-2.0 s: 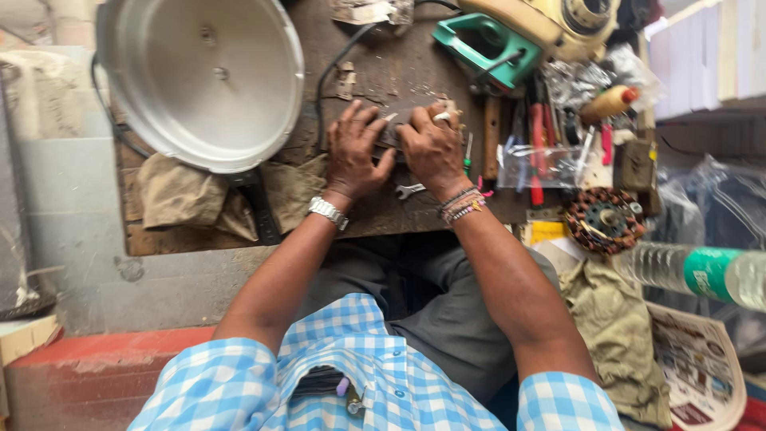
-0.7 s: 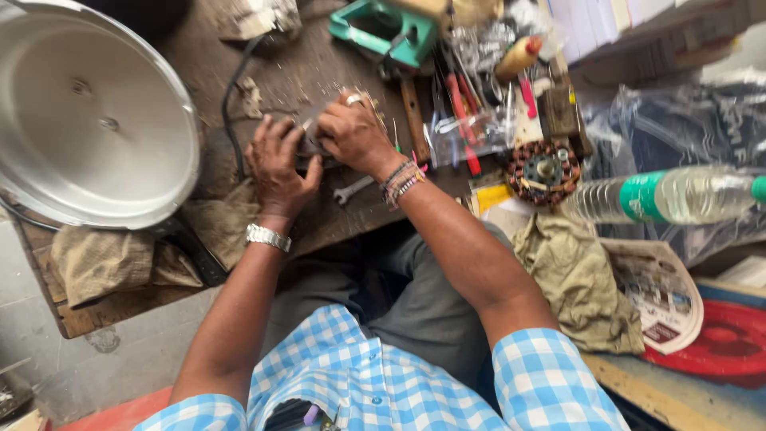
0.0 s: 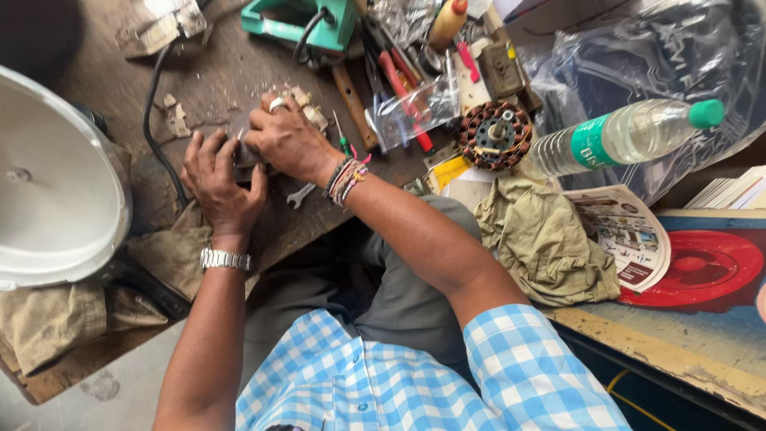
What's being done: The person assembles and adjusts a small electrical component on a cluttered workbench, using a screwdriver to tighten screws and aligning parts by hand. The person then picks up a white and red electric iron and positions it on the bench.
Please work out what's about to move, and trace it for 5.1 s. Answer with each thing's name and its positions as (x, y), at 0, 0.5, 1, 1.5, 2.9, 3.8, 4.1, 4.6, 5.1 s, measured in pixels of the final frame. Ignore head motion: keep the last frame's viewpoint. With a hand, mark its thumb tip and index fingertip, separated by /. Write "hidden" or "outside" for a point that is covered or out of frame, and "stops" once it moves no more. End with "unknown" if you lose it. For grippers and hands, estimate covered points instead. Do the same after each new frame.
copper-wound motor stator: (494, 135) (494, 135) (493, 131) (502, 171) (515, 199) stops
flat clear zip bag: (414, 113) (414, 113) (414, 113) (414, 113) (390, 147) (409, 102) stops
small olive metal box: (502, 69) (502, 69) (502, 69) (502, 69) (502, 69) (500, 64) (510, 66) (462, 157) (462, 157)
iron soleplate assembly: (266, 138) (270, 142) (285, 127) (290, 125) (285, 125) (287, 129) stops
left hand: (258, 163)/(235, 136) (263, 163)/(242, 142) (263, 162)/(244, 136) (267, 162)/(247, 137) stops
right hand: (254, 140)/(255, 140) (272, 111)/(258, 103) (498, 127)/(522, 103) (521, 157)/(518, 162) (410, 118)/(421, 95) (497, 90)/(520, 74) (506, 98)/(522, 86) (479, 120)/(499, 116) (476, 127)/(499, 84)

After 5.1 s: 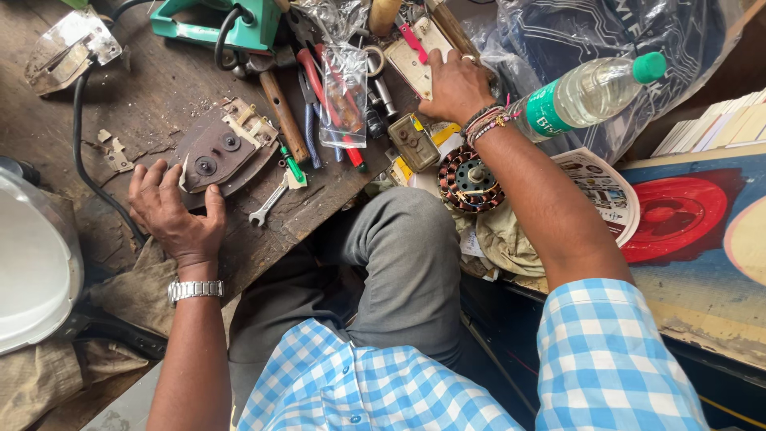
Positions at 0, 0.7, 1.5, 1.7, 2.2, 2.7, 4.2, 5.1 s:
stack of paper cards: (418, 57) (418, 57) (425, 53) (426, 45) (421, 50) (435, 41) (425, 57) (441, 72)
oil bottle with red cap: (384, 16) (384, 16) (384, 16) (384, 16) (384, 16) (384, 16) (384, 16) (425, 84)
right hand: (425, 106)/(438, 55) (437, 91)/(422, 45) (431, 99)/(409, 69) (424, 85)/(411, 72) (433, 81)/(406, 67) (462, 47)/(446, 18) (433, 82)/(433, 76) (435, 92)/(420, 61)

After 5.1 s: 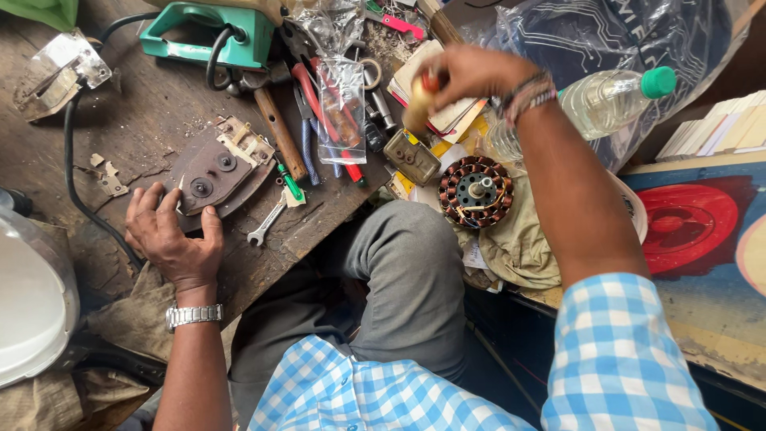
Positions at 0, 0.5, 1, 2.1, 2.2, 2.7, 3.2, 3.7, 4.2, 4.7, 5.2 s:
oil bottle with red cap: (420, 101) (422, 123) stops
small clear plastic pouch: hidden outside outside (432, 91) stops
crumpled clear plastic bag: (330, 29) (330, 29) (330, 29) (330, 29) (330, 29) (330, 29) (368, 18) (356, 16) (342, 14) stops
iron soleplate assembly: (220, 172) (217, 172) (218, 178) (216, 172) (214, 173) (216, 173) (220, 175) (219, 174) (220, 173) (221, 173) (217, 188)
left hand: (208, 211)/(181, 197) (206, 212)/(179, 198) (206, 212)/(179, 199) (203, 213)/(178, 196) (203, 213)/(178, 196) (206, 210)/(178, 197) (208, 212)/(182, 198) (209, 211)/(182, 199) (209, 210)/(182, 197) (213, 212)/(183, 195) (306, 158)/(300, 145)
right hand: (430, 108)/(415, 77) (434, 39)/(424, 25) (447, 15)/(436, 8) (432, 15)/outside (426, 18)/(392, 3) (417, 4)/outside (410, 25)/(394, 29) outside (396, 61)/(381, 48) (386, 34)/(392, 32) (314, 136)/(318, 139)

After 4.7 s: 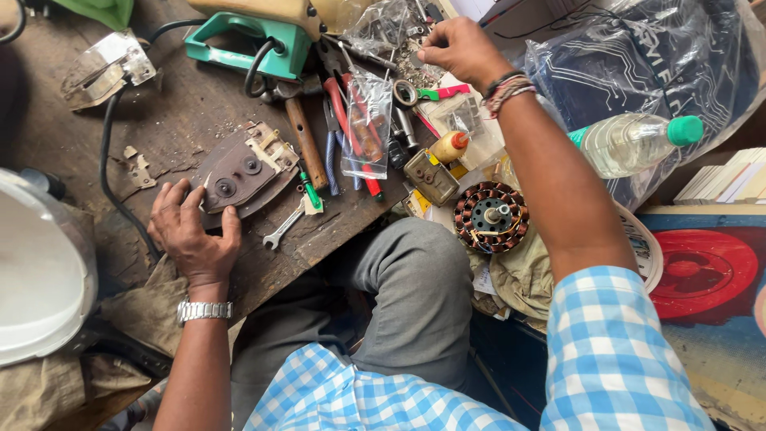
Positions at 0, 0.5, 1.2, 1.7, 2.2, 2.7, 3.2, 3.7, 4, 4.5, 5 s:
small clear plastic pouch: (464, 119) (464, 119) (464, 119) (464, 119) (464, 119) (464, 119) (464, 119) (464, 119) (463, 121) (458, 95) (438, 73)
small dark round disc: hidden (331, 156) (100, 317) outside outside outside outside hidden hidden hidden hidden
left hand: (229, 211)/(204, 192) (329, 170)/(324, 157) outside outside outside outside/(9, 390) (9, 413)/(19, 395) (101, 374)/(93, 372) (255, 259)/(225, 241) (265, 251)/(230, 225) (264, 248)/(231, 221)
right hand: (418, 58)/(424, 56) (338, 151)/(342, 153) (278, 220)/(271, 200) (169, 342)/(160, 333) outside outside outside (426, 143)/(430, 116) (461, 162)/(475, 120) (452, 134)/(473, 102) (463, 152)/(457, 106)

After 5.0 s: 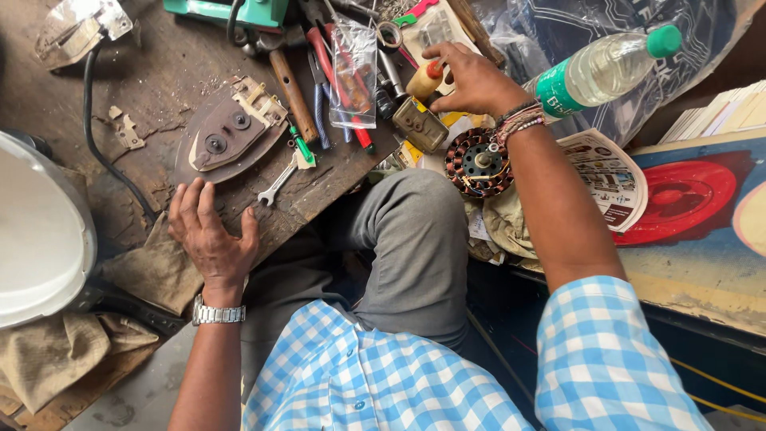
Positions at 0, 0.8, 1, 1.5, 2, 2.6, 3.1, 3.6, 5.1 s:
small olive metal box: (420, 126) (420, 126) (420, 126) (426, 122) (478, 56) (439, 56) (405, 70) stops
oil bottle with red cap: (425, 79) (425, 79) (426, 74) (415, 58) stops
aluminium pressure cooker lid: (36, 230) (36, 230) (36, 230) (36, 230) (36, 230) (36, 230) (36, 230) outside hidden
left hand: (248, 209)/(211, 180) (246, 206)/(208, 179) (247, 205)/(210, 178) (248, 207)/(210, 179) (247, 209)/(211, 180) (232, 212)/(192, 191) (199, 224)/(183, 213) (85, 254)/(19, 238) (62, 41)/(70, 59)
right hand: (448, 103)/(440, 54) (457, 49)/(456, 29) (431, 95)/(428, 54) (431, 133)/(455, 92) (467, 86)/(491, 70) (429, 34)/(450, 22) (238, 216)/(208, 208) (228, 231)/(201, 218) (217, 249)/(192, 240)

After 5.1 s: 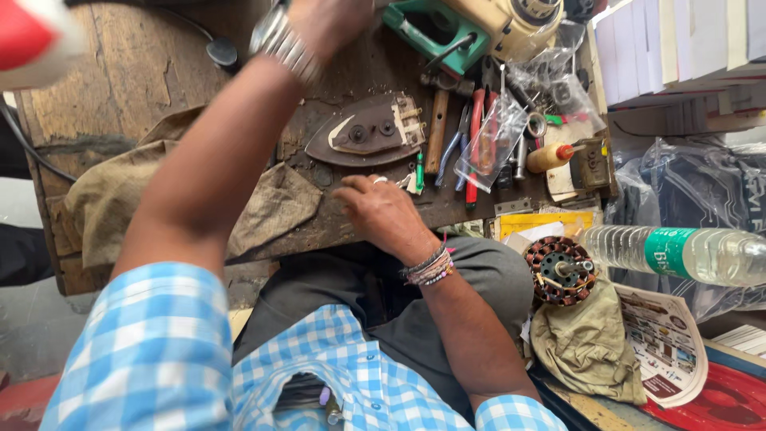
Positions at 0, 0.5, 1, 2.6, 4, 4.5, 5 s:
white and red appliance: (30, 36) (30, 36) (168, 112) (276, 118) hidden (233, 110) (233, 110)
left hand: (362, 7)/(352, 20) (69, 91)/outside (155, 68)/(114, 53) (272, 84)/(193, 57) unknown
right hand: (347, 211)/(336, 194) (362, 217)/(354, 200) (360, 212)/(353, 198) (320, 138)/(294, 167) (296, 143)/(284, 167) (284, 226)/(288, 223) (274, 233)/(278, 226)

